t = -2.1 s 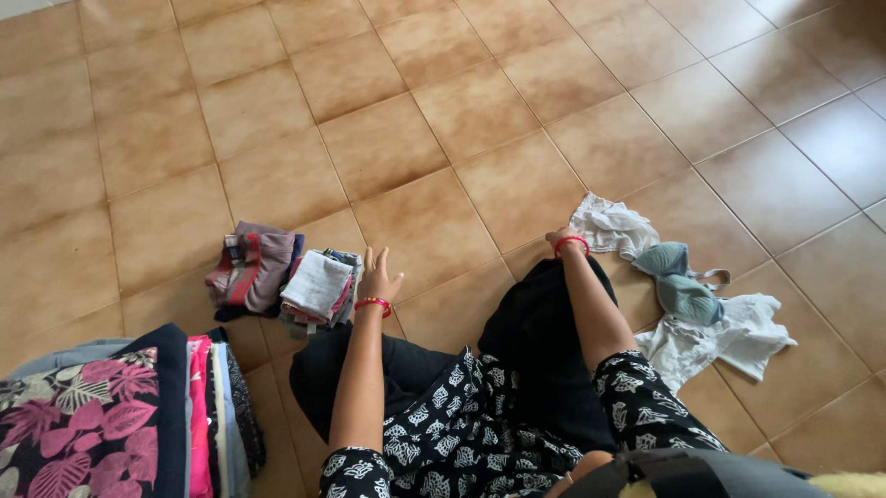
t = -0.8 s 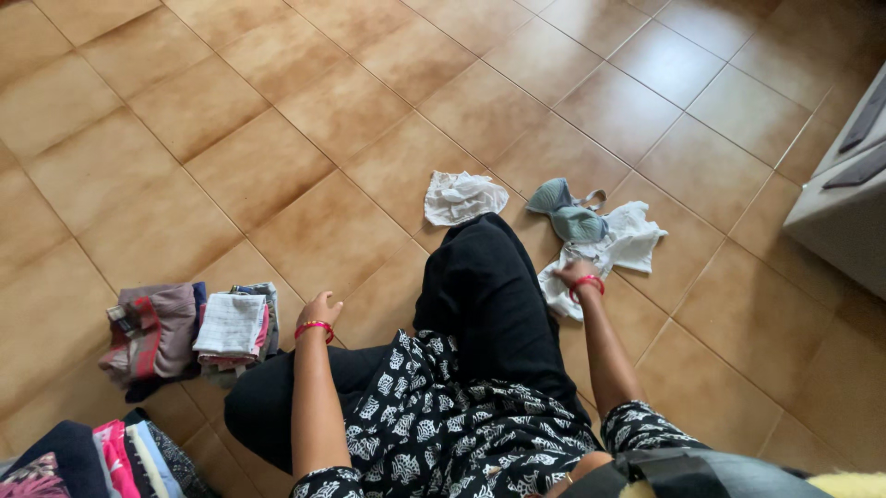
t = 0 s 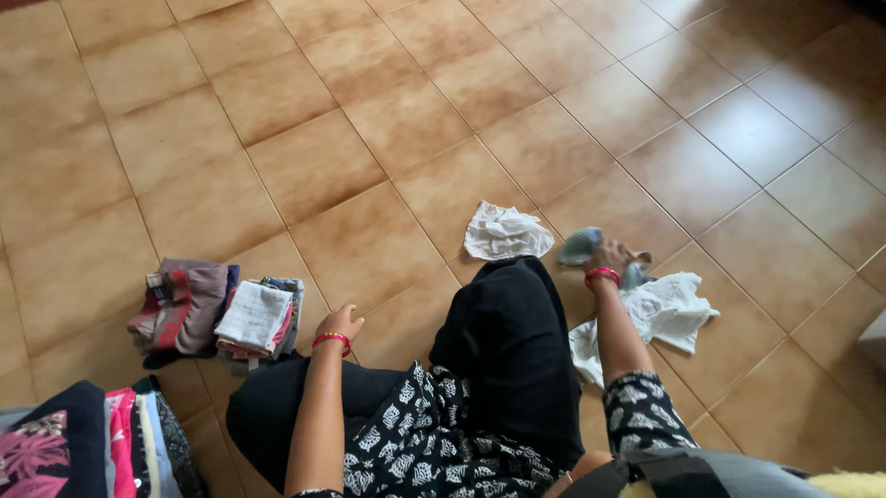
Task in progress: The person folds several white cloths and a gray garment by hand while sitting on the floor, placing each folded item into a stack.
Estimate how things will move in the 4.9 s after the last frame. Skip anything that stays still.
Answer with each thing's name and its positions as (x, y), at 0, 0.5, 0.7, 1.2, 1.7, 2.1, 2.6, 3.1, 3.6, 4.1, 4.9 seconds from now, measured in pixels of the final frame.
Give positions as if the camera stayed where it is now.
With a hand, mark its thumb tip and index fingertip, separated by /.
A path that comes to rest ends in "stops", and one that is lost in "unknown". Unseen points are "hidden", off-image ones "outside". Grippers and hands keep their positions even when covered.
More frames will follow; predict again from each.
gray-blue padded bra: (598, 255) (401, 305) (389, 335) (386, 373) (417, 353) (408, 350) (403, 331) (382, 325) (247, 338) (244, 450) (250, 423)
left hand: (364, 317)/(354, 302) (369, 293)/(402, 297) (372, 295)/(391, 298) (396, 311)/(416, 319) (409, 325)/(428, 321) (408, 332)/(418, 315) (407, 323)/(413, 312) (399, 319)/(404, 302) (289, 338)/(277, 314) (274, 440)/(263, 434) (396, 299)/(383, 283)
right hand: (588, 256)/(600, 238) (427, 306)/(414, 297) (398, 356)/(381, 331) (410, 352)/(399, 343) (430, 322)/(421, 302) (439, 310)/(408, 316) (428, 296)/(413, 294) (408, 283)/(391, 287) (402, 294)/(377, 298) (425, 285)/(404, 282) (533, 264)/(529, 250)

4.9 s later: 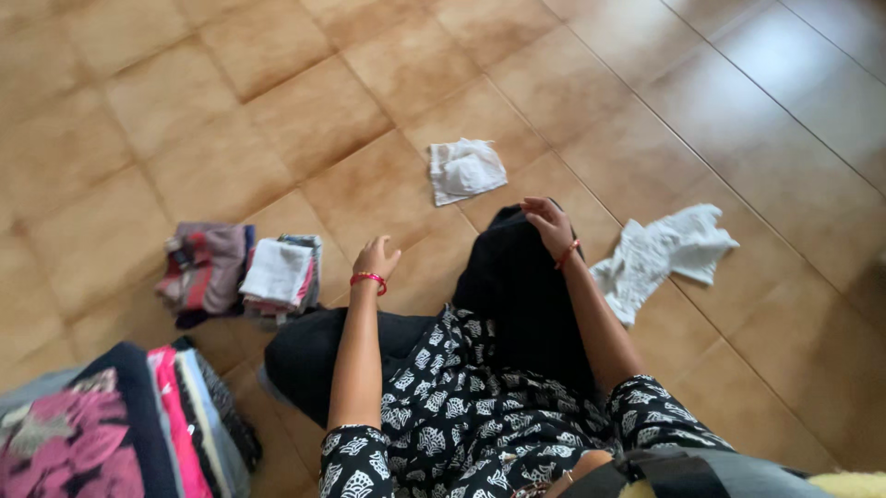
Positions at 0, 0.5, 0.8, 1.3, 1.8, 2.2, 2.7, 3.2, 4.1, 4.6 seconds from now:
small white cloth: (467, 170) (467, 170) (467, 170) (467, 170) (467, 170) (467, 170) (469, 169) (522, 178) stops
white square handkerchief: (637, 268) (637, 268) (640, 259) (626, 229) (524, 213) (442, 247) (399, 248) (358, 243) (396, 266) (410, 262)
crumpled white cloth: (694, 242) (694, 242) (688, 243) (662, 227) (559, 193) (457, 254) (415, 249) (368, 246) (409, 272) (416, 268)
left hand: (393, 252)/(379, 236) (404, 259)/(392, 242) (403, 259)/(392, 243) (403, 259)/(392, 244) (409, 248)/(401, 238) (404, 239)/(408, 227) (363, 232)/(360, 220) (347, 242)/(340, 227) (381, 240)/(372, 220) (395, 240)/(386, 229)
right hand: (530, 212)/(527, 198) (616, 266)/(636, 271) (638, 229)/(642, 231) (605, 218)/(606, 212) (537, 220)/(536, 218) (434, 218)/(430, 216) (456, 211)/(448, 200) (462, 210)/(462, 195) (413, 237)/(409, 226) (443, 213)/(434, 211)

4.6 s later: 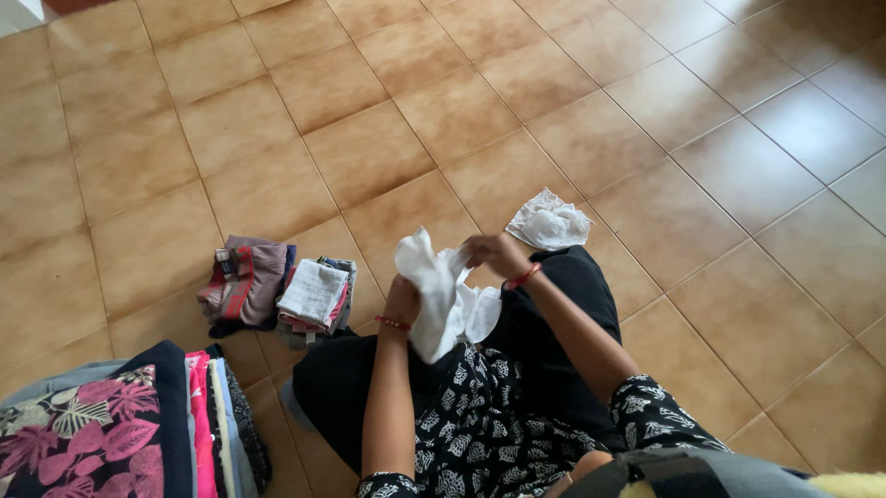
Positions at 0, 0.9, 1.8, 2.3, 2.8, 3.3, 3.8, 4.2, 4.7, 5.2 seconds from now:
white square handkerchief: (438, 297) (422, 267) (419, 248) (432, 254) (431, 256) (455, 270) (482, 260) (473, 267) (434, 233) (434, 186)
crumpled white cloth: (451, 297) (600, 215) (561, 217) (585, 219) (631, 231) stops
left hand: (428, 273)/(420, 263) (316, 286)/(325, 290) (326, 273)/(326, 275) (372, 269)/(365, 274) (430, 273)/(420, 272) (431, 273)/(419, 266) (388, 277)/(388, 275) (341, 288)/(344, 280) (294, 194)/(292, 193) (314, 255)/(310, 252)
right hand: (476, 251)/(467, 248) (702, 187)/(698, 178) (517, 240)/(538, 227) (524, 256)/(526, 230) (473, 259)/(470, 237) (475, 255)/(465, 240) (531, 235)/(535, 230) (578, 218)/(567, 222) (524, 127)/(523, 122) (571, 167)/(568, 171)

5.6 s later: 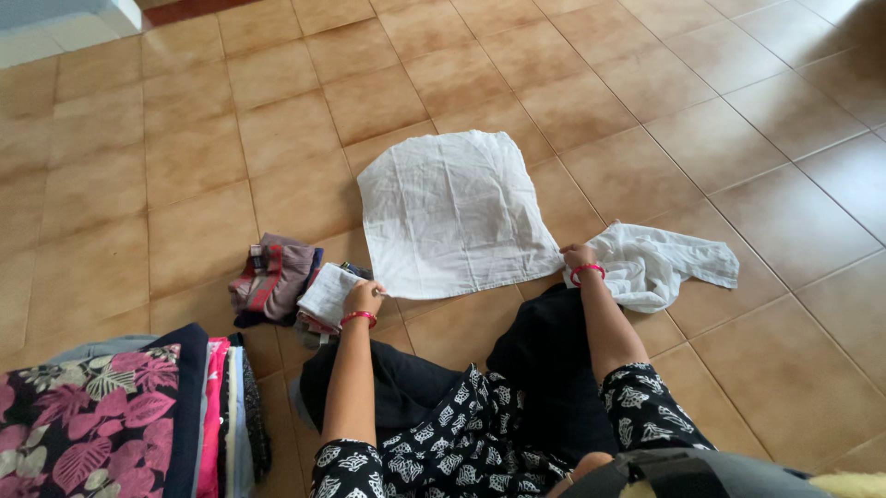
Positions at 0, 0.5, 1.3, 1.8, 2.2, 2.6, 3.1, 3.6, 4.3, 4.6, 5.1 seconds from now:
white square handkerchief: (454, 217) (452, 228) (448, 248) (452, 244) (453, 243) (451, 243) (457, 231) (454, 197) (458, 259) (463, 249) (457, 253)
left hand: (380, 290)/(383, 287) (394, 315)/(393, 295) (371, 284)/(369, 285) (366, 255)/(367, 260) (371, 259)/(368, 259) (369, 260)/(368, 260) (357, 236)/(355, 237) (338, 234)/(336, 234) (363, 301)/(360, 300) (363, 262)/(360, 262) (362, 242)/(361, 242)
right hand: (564, 251)/(560, 247) (562, 253)/(574, 245) (547, 241)/(548, 244) (545, 216)/(544, 216) (543, 214)/(540, 211) (545, 212)/(541, 210) (554, 192)/(552, 194) (572, 184)/(573, 185) (575, 254)/(572, 254) (571, 229)/(569, 228) (551, 213)/(552, 210)

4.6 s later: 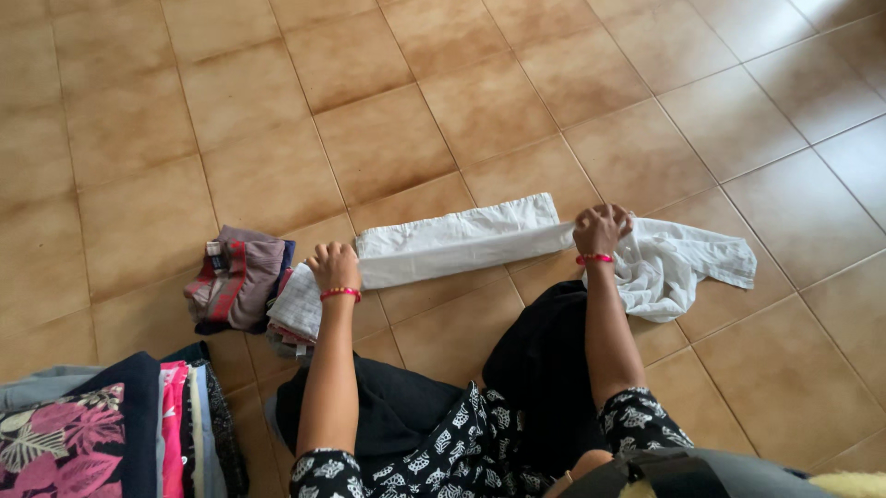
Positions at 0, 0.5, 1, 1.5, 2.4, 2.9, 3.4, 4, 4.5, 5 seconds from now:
white square handkerchief: (461, 242) (454, 245) (452, 240) (458, 254) (451, 259) (441, 263) (432, 268) (438, 268) (434, 267) (462, 271)
left hand: (351, 258)/(347, 257) (348, 232)/(347, 232) (378, 253)/(379, 247) (377, 272)/(378, 266) (413, 253)/(427, 257) (413, 269)/(402, 245) (398, 283)/(396, 271) (415, 279)/(410, 261) (436, 291)/(437, 264) (467, 316)/(460, 271)
right hand: (580, 222)/(577, 221) (557, 201)/(558, 198) (535, 221)/(534, 207) (545, 235)/(554, 234) (497, 227)/(505, 201) (513, 235)/(518, 221) (500, 245)/(502, 235) (477, 260)/(482, 242) (469, 259)/(477, 251) (494, 259)/(499, 232)

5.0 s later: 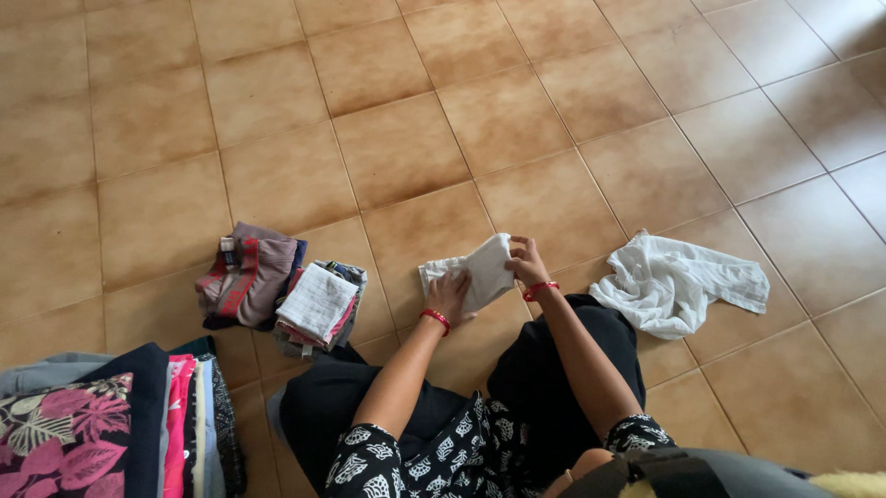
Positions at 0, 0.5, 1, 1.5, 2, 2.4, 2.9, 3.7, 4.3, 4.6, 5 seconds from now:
white square handkerchief: (471, 274) (454, 285) (450, 282) (451, 285) (450, 283) (444, 282) (442, 286) (318, 278) (323, 285) stops
left hand: (474, 318)/(469, 273) (462, 325)/(453, 291) (429, 297)/(422, 289) (434, 299)/(429, 289) (446, 285)/(447, 270) (436, 282)/(411, 260) (439, 283)/(428, 281) (291, 262)/(291, 264) (303, 265)/(298, 243) (299, 267)/(267, 251) (384, 294)/(333, 261)
right hand: (504, 264)/(511, 237) (468, 278)/(467, 267) (457, 303)/(449, 283) (470, 282)/(462, 272) (461, 301)/(451, 276) (458, 294)/(468, 256) (466, 276)/(474, 252) (473, 275)/(475, 256) (471, 272)/(472, 256) (471, 275)/(473, 257) (476, 281)/(477, 263)

